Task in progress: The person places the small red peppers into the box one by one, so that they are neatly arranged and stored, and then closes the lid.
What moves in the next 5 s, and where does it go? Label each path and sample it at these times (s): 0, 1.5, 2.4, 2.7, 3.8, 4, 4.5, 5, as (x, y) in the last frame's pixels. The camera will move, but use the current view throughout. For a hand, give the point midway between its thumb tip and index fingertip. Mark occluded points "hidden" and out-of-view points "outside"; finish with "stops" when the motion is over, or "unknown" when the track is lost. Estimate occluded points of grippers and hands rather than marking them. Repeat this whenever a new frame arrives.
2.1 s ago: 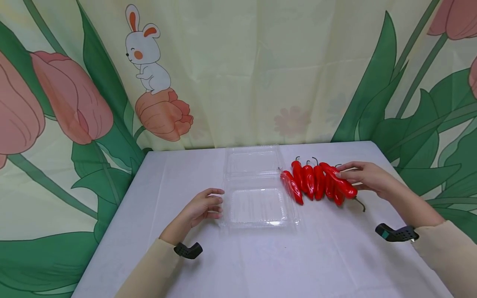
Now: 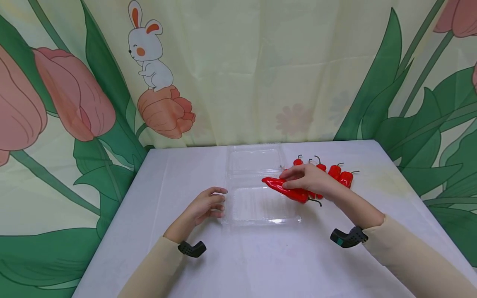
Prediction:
small red pepper: (287, 190) (254, 209) (251, 215) stops
right hand: (286, 183) (250, 207) (249, 214) (248, 213) (254, 203) (258, 199) (272, 188) (294, 180)

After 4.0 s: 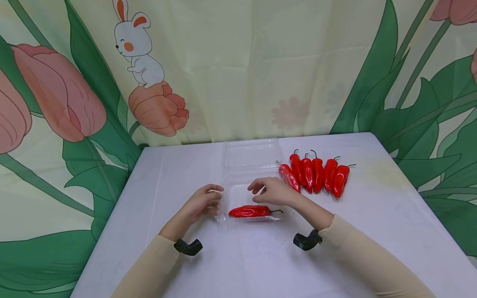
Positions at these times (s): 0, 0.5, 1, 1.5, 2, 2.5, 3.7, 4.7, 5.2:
small red pepper: (340, 180) (340, 180) (340, 180) (340, 180) (340, 180) (340, 182) (349, 186) (343, 177) (331, 174)
right hand: (254, 197) (268, 185) (290, 176) (315, 173) (341, 172) (348, 174) (353, 175) (348, 163) (337, 159)

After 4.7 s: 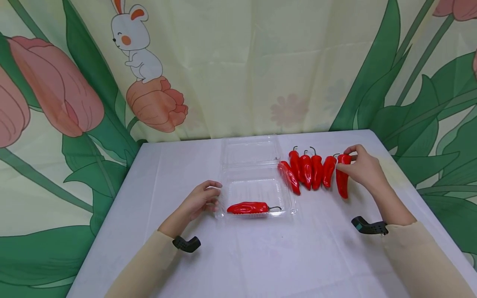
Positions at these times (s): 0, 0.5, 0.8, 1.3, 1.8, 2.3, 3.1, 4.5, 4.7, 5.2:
small red pepper: (342, 175) (330, 172) (325, 171) (313, 170) (297, 170) (284, 174) (267, 179) (249, 193) (246, 194) (245, 194)
right hand: (347, 161) (336, 157) (331, 156) (320, 154) (308, 156) (296, 161) (276, 168) (267, 191) (264, 194) (263, 190)

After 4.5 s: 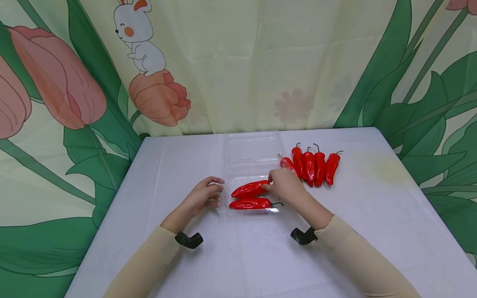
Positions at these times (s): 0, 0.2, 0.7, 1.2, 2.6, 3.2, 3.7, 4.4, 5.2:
small red pepper: (332, 168) (332, 168) (332, 168) (332, 168) (332, 168) (332, 168) (333, 169) (339, 170) (343, 169)
right hand: (269, 187) (266, 191) (265, 187) (260, 189) (292, 160) (319, 154) (335, 160) (347, 166) (356, 170)

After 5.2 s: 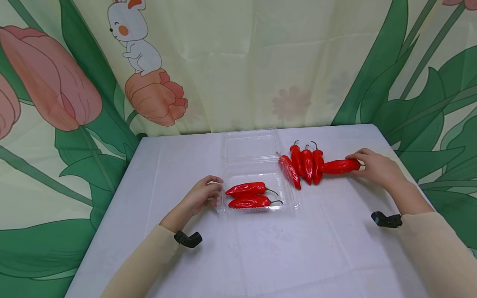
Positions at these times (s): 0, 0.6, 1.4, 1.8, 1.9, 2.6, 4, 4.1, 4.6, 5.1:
small red pepper: (341, 166) (331, 162) (298, 158) (285, 162) (283, 162) (261, 169) (247, 177) stops
right hand: (355, 168) (345, 165) (315, 161) (301, 163) (298, 164) (276, 169) (258, 175) (258, 174) (260, 169) (265, 166)

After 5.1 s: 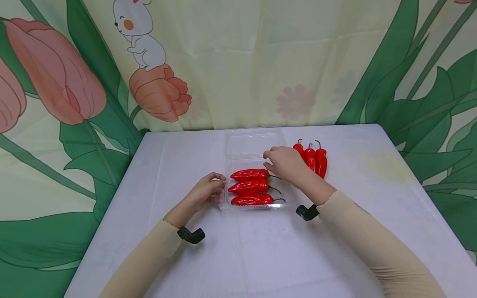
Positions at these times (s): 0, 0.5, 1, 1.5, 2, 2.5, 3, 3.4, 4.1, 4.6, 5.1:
small red pepper: (321, 164) (321, 164) (321, 164) (321, 164) (334, 168) (340, 169) (344, 174) (343, 178) (337, 178) (336, 172) (332, 168)
right hand: (268, 164) (281, 158) (303, 153) (320, 154) (331, 157) (340, 159) (340, 160) (339, 161) (342, 160) (342, 154) (340, 148)

